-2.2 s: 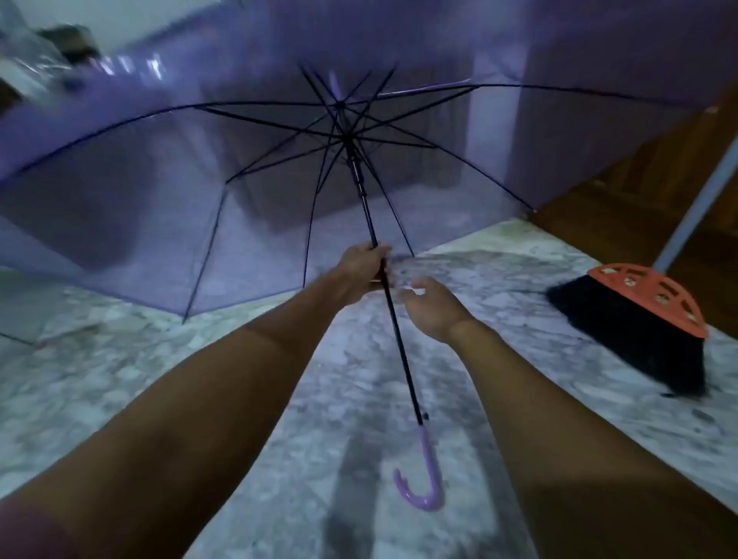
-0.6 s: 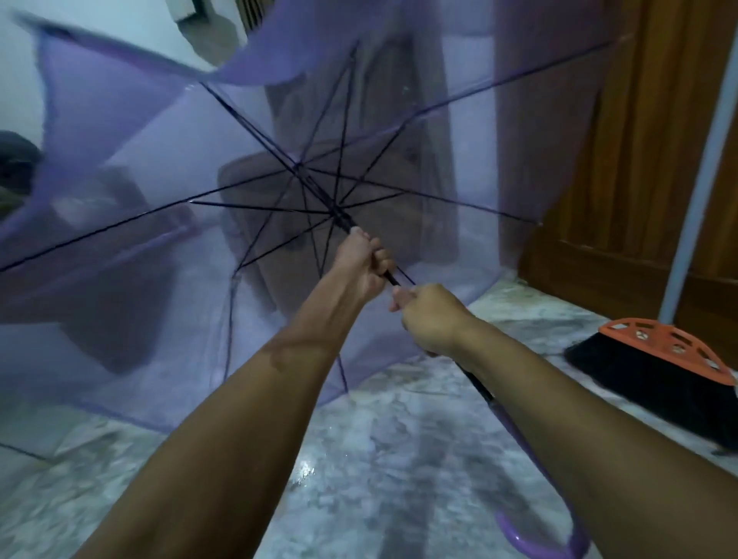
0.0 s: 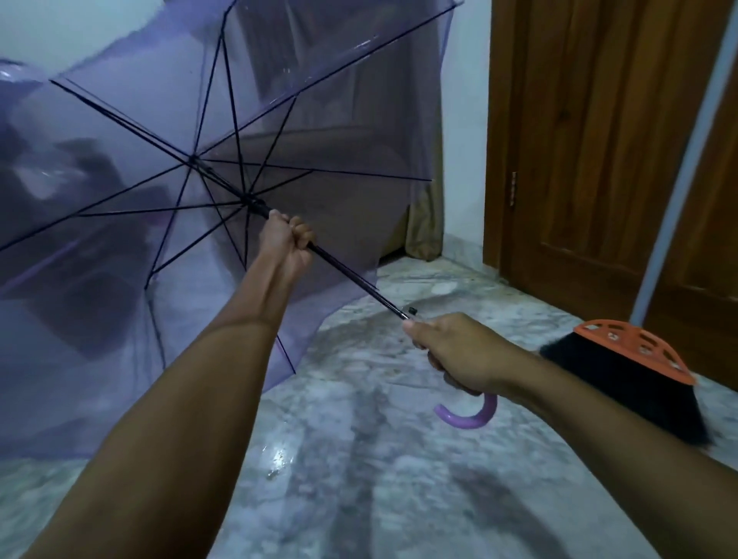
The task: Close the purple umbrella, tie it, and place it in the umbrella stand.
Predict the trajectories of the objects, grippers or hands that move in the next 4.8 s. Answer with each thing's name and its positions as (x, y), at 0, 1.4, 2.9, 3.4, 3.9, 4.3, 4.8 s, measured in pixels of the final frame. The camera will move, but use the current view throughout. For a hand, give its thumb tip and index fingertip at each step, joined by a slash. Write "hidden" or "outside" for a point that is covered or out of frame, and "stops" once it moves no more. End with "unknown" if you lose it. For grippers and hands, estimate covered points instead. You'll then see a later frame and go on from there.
purple umbrella: (248, 202) (385, 176) (412, 208) (350, 221) (351, 166) outside hidden
left hand: (280, 220)/(287, 224) (418, 223)/(450, 227) (432, 256)/(426, 297) (383, 216)/(391, 232) (392, 187)/(400, 187) outside/(372, 33) unknown
right hand: (402, 318)/(423, 350) (431, 238)/(414, 259) (444, 261)/(440, 266) (415, 274)/(426, 285) (391, 232)/(421, 165) outside unknown

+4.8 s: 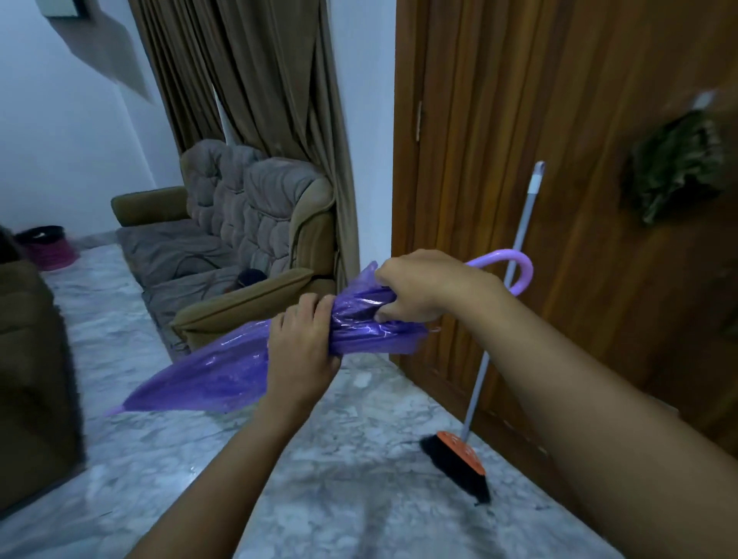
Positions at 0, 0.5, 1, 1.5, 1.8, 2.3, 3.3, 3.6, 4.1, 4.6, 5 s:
purple umbrella: (311, 340) (301, 325) (290, 354) (290, 353) (265, 345) (248, 340) (232, 346) (238, 348) (240, 347) (244, 352) (233, 347)
left hand: (326, 351)/(324, 299) (307, 317)/(316, 291) (295, 298)/(301, 286) (301, 315)/(275, 297) (250, 292)/(233, 291) (262, 299)/(248, 285) (242, 318)/(221, 303) (236, 310)/(214, 288) (245, 308)/(229, 280) (259, 311)/(249, 284) (245, 308)/(234, 280)
right hand: (372, 315)/(390, 303) (374, 333)/(375, 330) (262, 385)/(313, 338) (287, 343)/(320, 303) (244, 352)/(275, 295) (284, 331)/(271, 310) (316, 289)/(317, 305) (303, 284)/(319, 302) (378, 292)/(402, 291) (258, 264)/(273, 254) (276, 236)/(276, 239)

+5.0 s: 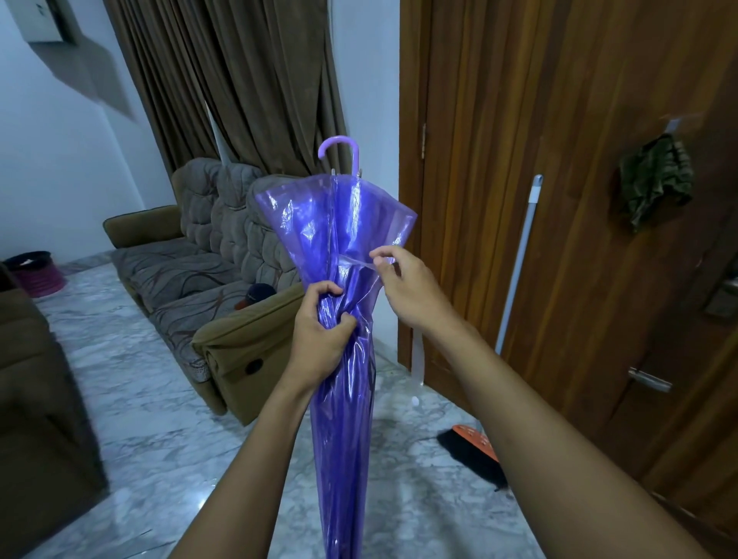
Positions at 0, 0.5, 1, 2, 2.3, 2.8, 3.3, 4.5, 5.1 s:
purple umbrella: (344, 348) (341, 348) (329, 349) (328, 353) (331, 350) (343, 339) (357, 329) (345, 332) (340, 328)
left hand: (346, 316)/(343, 294) (344, 317)/(340, 295) (330, 313)/(320, 292) (327, 317)/(316, 296) (321, 317)/(309, 298) (342, 311)/(326, 279) (343, 297)/(343, 266) (342, 289)/(338, 278) (344, 304)/(317, 260)
right hand: (372, 257)/(366, 259) (365, 268)/(358, 283) (376, 280)/(365, 290) (358, 303)/(352, 313) (368, 287)/(361, 300) (364, 277)/(353, 290) (376, 270)/(375, 284) (359, 273)/(364, 284) (357, 275)/(349, 276)

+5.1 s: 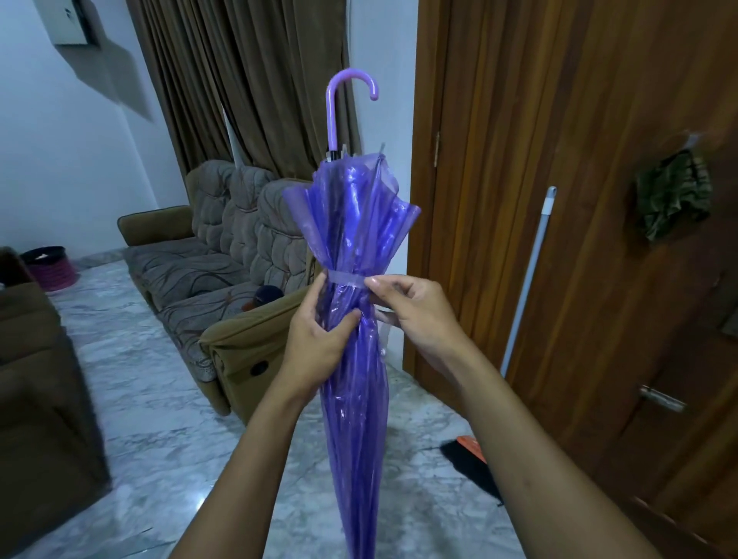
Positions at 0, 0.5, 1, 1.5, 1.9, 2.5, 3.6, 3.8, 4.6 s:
purple umbrella: (353, 334) (364, 334) (360, 330) (360, 328) (361, 332) (365, 333) (374, 316) (353, 310) (362, 309)
left hand: (358, 311)/(333, 265) (364, 305)/(354, 276) (380, 317)/(353, 273) (367, 311)/(367, 279) (368, 315)/(374, 289) (380, 305)/(364, 261) (373, 314)/(376, 268) (373, 299)/(363, 262) (349, 292)/(350, 268)
right hand: (372, 282)/(363, 282) (375, 276)/(371, 281) (371, 271)/(364, 277) (381, 272)/(369, 276) (377, 276)/(374, 285) (388, 273)/(376, 275) (377, 275)/(385, 281) (376, 275)/(368, 272) (357, 278)/(374, 285)

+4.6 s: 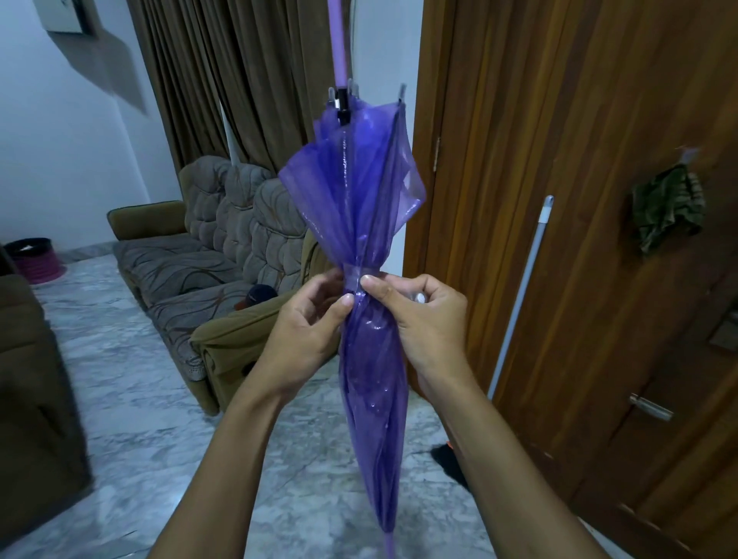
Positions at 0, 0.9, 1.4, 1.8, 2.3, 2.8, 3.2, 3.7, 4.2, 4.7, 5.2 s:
purple umbrella: (368, 313) (372, 327) (391, 331) (360, 315) (369, 316) (367, 317) (369, 316) (370, 325) (392, 334) (580, 362) outside
left hand: (356, 296)/(356, 272) (376, 318)/(385, 287) (402, 316)/(410, 279) (377, 304)/(371, 262) (376, 301)/(362, 261) (388, 294)/(367, 252) (385, 295)/(371, 256) (385, 307)/(376, 270) (398, 306)/(393, 275) (573, 348)/(566, 317) outside
right hand: (365, 282)/(381, 290) (392, 288)/(392, 290) (401, 278)/(405, 274) (394, 273)/(385, 269) (392, 273)/(389, 272) (400, 271)/(390, 270) (395, 273)/(386, 271) (396, 283)/(377, 298) (414, 298)/(419, 289) (588, 363)/(593, 348) outside

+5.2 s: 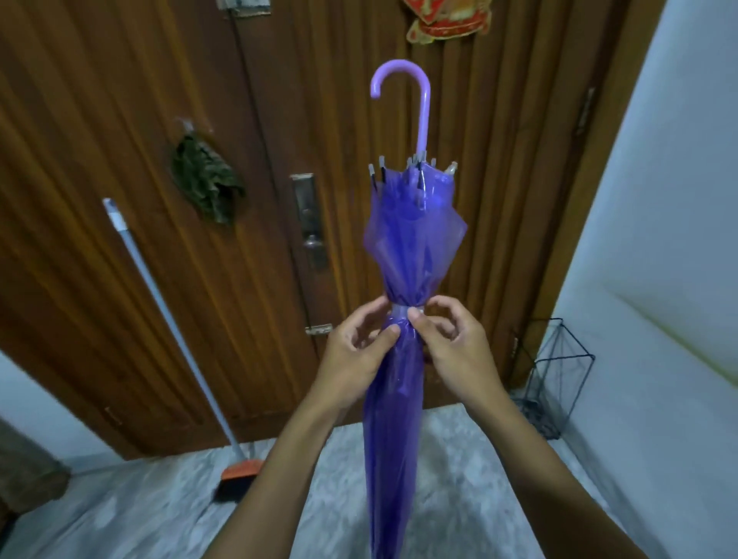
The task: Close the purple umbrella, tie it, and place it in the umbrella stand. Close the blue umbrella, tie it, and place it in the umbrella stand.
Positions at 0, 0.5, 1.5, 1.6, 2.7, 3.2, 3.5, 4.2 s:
purple umbrella: (399, 337) (533, 283) (583, 215) (581, 219) (551, 346) (557, 342) stops
left hand: (399, 328)/(392, 295) (536, 285)/(533, 255) (585, 197)/(573, 183) (584, 202)/(573, 188) (551, 340)/(546, 334) (559, 341)/(552, 332) (553, 311)/(547, 310) (499, 258)/(486, 259)
right hand: (409, 312)/(417, 302) (546, 256)/(551, 257) (581, 206)/(596, 202) (580, 214)/(593, 206) (559, 342)/(567, 333) (568, 339)/(574, 332) (572, 303)/(573, 303) (518, 248)/(508, 249)

